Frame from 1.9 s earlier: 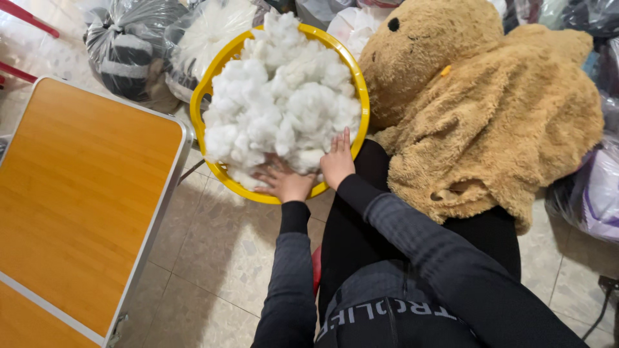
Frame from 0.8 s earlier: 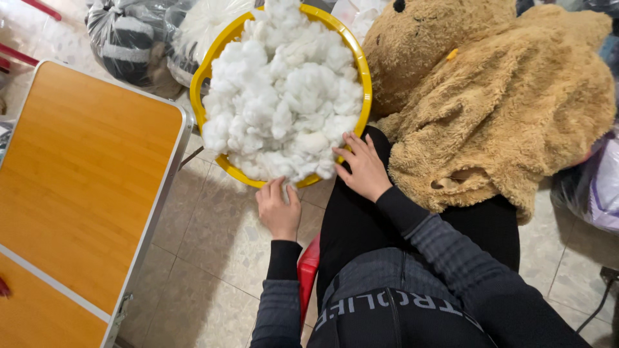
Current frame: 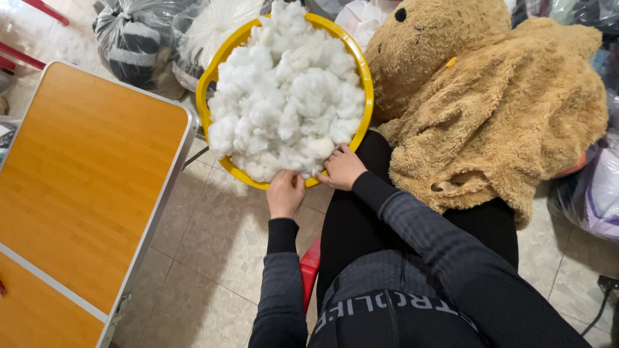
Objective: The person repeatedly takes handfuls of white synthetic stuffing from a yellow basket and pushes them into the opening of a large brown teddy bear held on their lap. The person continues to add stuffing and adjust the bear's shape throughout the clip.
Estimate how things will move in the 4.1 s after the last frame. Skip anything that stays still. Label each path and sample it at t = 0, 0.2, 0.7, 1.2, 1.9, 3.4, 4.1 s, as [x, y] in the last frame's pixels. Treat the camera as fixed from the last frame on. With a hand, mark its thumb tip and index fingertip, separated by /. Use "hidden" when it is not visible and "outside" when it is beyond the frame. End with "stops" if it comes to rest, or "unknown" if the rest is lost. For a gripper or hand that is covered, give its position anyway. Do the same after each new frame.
large brown teddy bear: [488, 102] [488, 102] [488, 102] [488, 102] [492, 114] [492, 104] [487, 101]
left hand: [300, 176]/[297, 178] [293, 181]/[291, 183] [305, 177]/[296, 184] [327, 174]/[323, 170] [431, 201]/[432, 195] [425, 179]/[432, 156] [416, 172]/[432, 149]
right hand: [320, 175]/[334, 170] [324, 173]/[329, 165] [329, 179]/[332, 169] [364, 186]/[363, 177] [474, 212]/[475, 206] [451, 166]/[464, 158] [441, 169]/[445, 164]

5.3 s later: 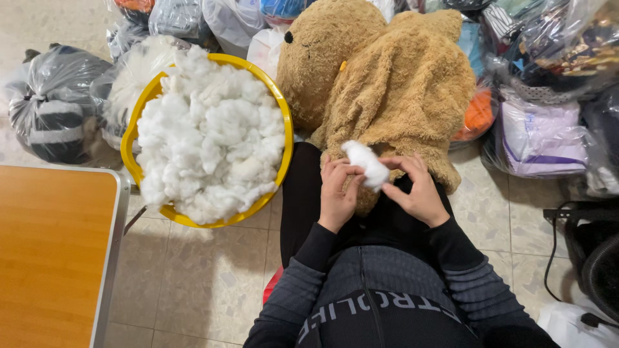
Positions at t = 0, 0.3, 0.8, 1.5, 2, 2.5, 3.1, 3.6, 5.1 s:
large brown teddy bear: [385, 89] [385, 89] [371, 96] [364, 92] [357, 96] [381, 92] [377, 98] [376, 89] [376, 88]
white stuffing clump: [366, 163] [364, 163] [323, 156] [207, 170] hidden hidden hidden hidden hidden
left hand: [362, 176]/[361, 173] [361, 175]/[359, 172] [316, 171]/[310, 165] [224, 175]/[210, 164] [232, 178]/[210, 170] [266, 177]/[226, 158] [274, 175]/[236, 167] [359, 181]/[356, 161] [350, 174]/[346, 157]
right hand: [383, 187]/[384, 163] [379, 182]/[383, 169] [341, 192]/[338, 173] [320, 196]/[315, 186] [341, 176]/[338, 168] [364, 176]/[363, 167] [378, 168]/[378, 162] [362, 157]/[366, 148] [385, 169]/[377, 167]

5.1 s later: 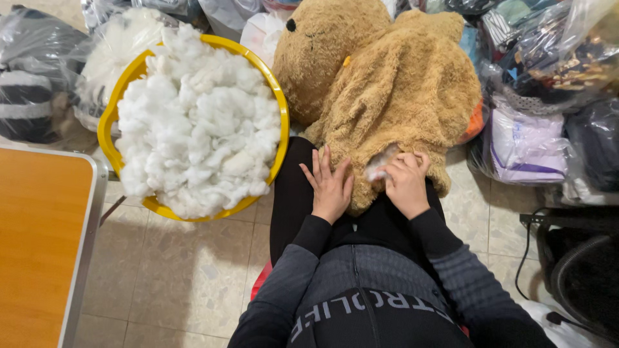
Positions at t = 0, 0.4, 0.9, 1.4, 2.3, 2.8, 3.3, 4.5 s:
small white stuffing tuft: [378, 169] [375, 181] [322, 171] hidden hidden hidden hidden hidden
white stuffing clump: hidden hidden hidden hidden [391, 150] [384, 165] hidden [386, 163]
left hand: [352, 177]/[348, 160] [373, 200]/[371, 176] [318, 178]/[320, 166] [239, 163]/[222, 149] [251, 164]/[238, 153] [370, 173]/[370, 165] [358, 159]/[352, 141] [363, 171]/[357, 153]
right hand: [388, 175]/[380, 172] [384, 186]/[378, 176] [365, 176]/[367, 163] [382, 156]/[383, 141] [395, 151]/[392, 147] [393, 170]/[388, 162] [377, 152]/[380, 134] [387, 161]/[387, 157]

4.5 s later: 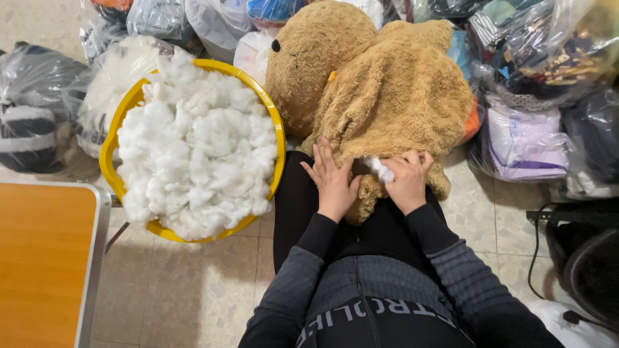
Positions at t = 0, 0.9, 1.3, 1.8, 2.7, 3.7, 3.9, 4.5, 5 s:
white stuffing clump: [381, 170] [377, 188] [375, 191] [365, 190] [349, 184] [223, 203] [211, 198] hidden hidden
left hand: [360, 179]/[352, 161] [359, 200]/[366, 179] [369, 207]/[369, 183] [356, 205]/[356, 189] [357, 203]/[342, 179] [210, 211]/[202, 203] [196, 207]/[188, 200] [185, 199]/[128, 193] [185, 190]/[128, 193]
right hand: [382, 168]/[382, 164] [398, 204]/[386, 187] [381, 200]/[379, 184] [382, 197]/[376, 178] [359, 185]/[355, 172] [237, 194]/[221, 183] [228, 187]/[211, 174] [218, 183]/[224, 162] [212, 185]/[208, 151]

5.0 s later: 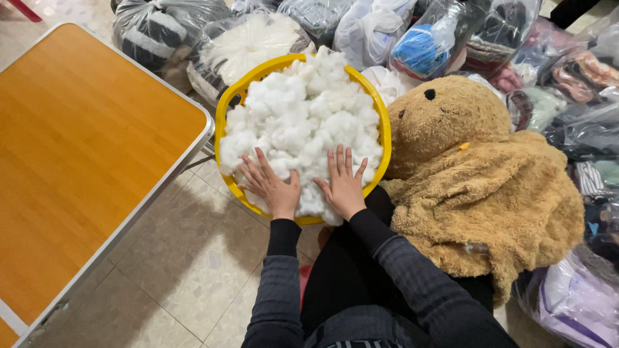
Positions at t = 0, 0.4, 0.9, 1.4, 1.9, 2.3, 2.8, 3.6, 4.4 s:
white stuffing clump: hidden hidden hidden hidden hidden hidden hidden [475, 260] [455, 241]
left hand: [293, 172]/[256, 148] [301, 174]/[265, 157] [392, 207]/[388, 189] [461, 256]/[467, 243] [459, 249]/[464, 224] [455, 254]/[458, 227] [453, 252]/[459, 224] [453, 259]/[468, 246] [466, 259]/[472, 232]
right hand: [316, 179]/[331, 150] [339, 179]/[352, 150] [432, 220]/[438, 206] [489, 262]/[503, 255] [459, 240]/[489, 236] [476, 241]/[484, 237] [480, 234]/[483, 237] [482, 268]/[483, 270] [470, 245]/[452, 229]

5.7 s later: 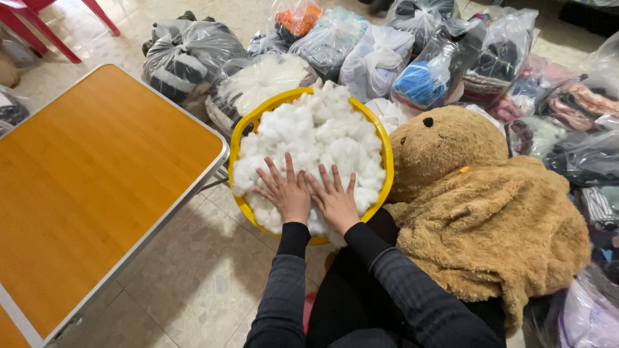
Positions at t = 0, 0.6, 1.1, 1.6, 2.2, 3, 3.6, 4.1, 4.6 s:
large brown teddy bear: [484, 211] [484, 211] [484, 211] [484, 211] [493, 201] [486, 201] [485, 199] [485, 196] [481, 200]
left hand: [303, 174]/[288, 156] [307, 172]/[287, 154] [338, 183]/[317, 162] [434, 237]/[428, 209] [469, 270]/[472, 260] [455, 247]/[461, 227] [457, 239]/[463, 217] [460, 231]/[463, 230] [457, 231]/[451, 232]
right hand: [313, 198]/[309, 175] [317, 195]/[315, 171] [343, 200]/[347, 171] [436, 249]/[450, 223] [497, 276]/[498, 271] [487, 252]/[494, 238] [477, 234]/[483, 242] [479, 243]/[479, 252] [478, 248]/[479, 256]

